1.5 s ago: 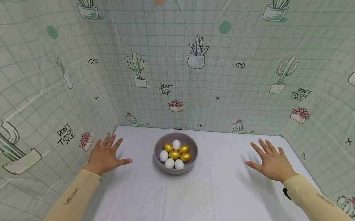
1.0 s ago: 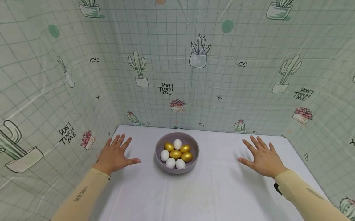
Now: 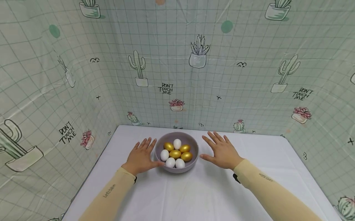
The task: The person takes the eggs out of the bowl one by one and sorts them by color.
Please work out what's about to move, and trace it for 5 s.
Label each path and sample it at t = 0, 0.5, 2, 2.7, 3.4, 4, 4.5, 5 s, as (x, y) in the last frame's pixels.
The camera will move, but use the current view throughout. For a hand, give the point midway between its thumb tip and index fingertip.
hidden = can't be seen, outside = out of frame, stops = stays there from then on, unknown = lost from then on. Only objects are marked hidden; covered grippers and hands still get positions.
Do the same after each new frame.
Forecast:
golden egg: (186, 157) (186, 157) (186, 156) (185, 156) (184, 156) (195, 141) (213, 142) (218, 146)
right hand: (202, 145) (195, 146) (187, 152) (185, 154) (186, 155) (196, 142) (212, 142) (217, 145)

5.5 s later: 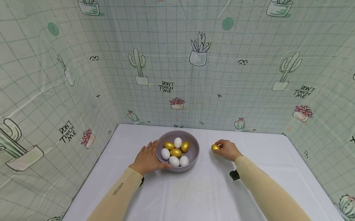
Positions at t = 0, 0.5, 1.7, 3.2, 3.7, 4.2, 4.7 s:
right hand: (215, 148) (213, 151) (212, 150) (202, 132) (189, 135) (185, 140) (184, 144)

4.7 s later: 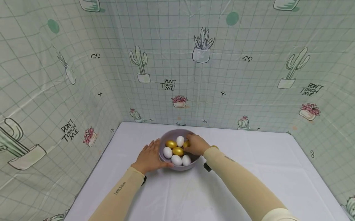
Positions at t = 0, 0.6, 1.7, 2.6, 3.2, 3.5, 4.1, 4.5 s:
golden egg: (187, 145) (185, 147) (189, 140) (221, 139) (226, 146) (225, 149) stops
right hand: (186, 143) (186, 148) (189, 140) (221, 138) (224, 145) (224, 147) (223, 150) (223, 150)

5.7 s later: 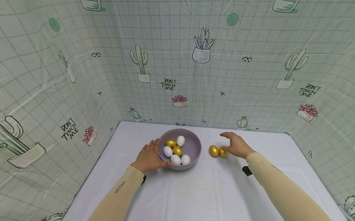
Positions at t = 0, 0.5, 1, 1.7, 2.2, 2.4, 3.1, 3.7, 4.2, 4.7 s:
golden egg: (177, 150) (177, 150) (177, 150) (177, 150) (177, 150) (177, 150) (177, 150) (179, 149) (182, 145) (193, 138)
right hand: (221, 141) (208, 135) (191, 136) (182, 142) (178, 146) (178, 148) (176, 150) (180, 148) (183, 144) (193, 138)

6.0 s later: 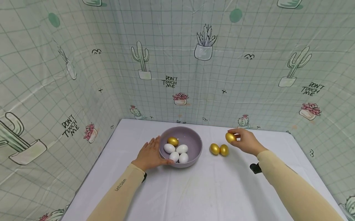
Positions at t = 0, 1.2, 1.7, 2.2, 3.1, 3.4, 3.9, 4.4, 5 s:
golden egg: (231, 138) (234, 148) stops
right hand: (230, 137) (232, 147) (231, 148) (232, 148) (235, 140) (229, 135) (213, 131) (194, 132) (183, 134)

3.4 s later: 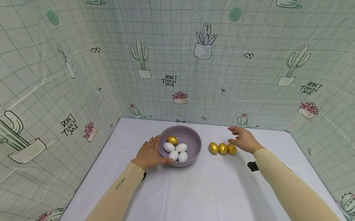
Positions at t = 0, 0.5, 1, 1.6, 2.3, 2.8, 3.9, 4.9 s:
right hand: (228, 134) (212, 130) (194, 131) (182, 133) (177, 133) (175, 133) (172, 138) (172, 137)

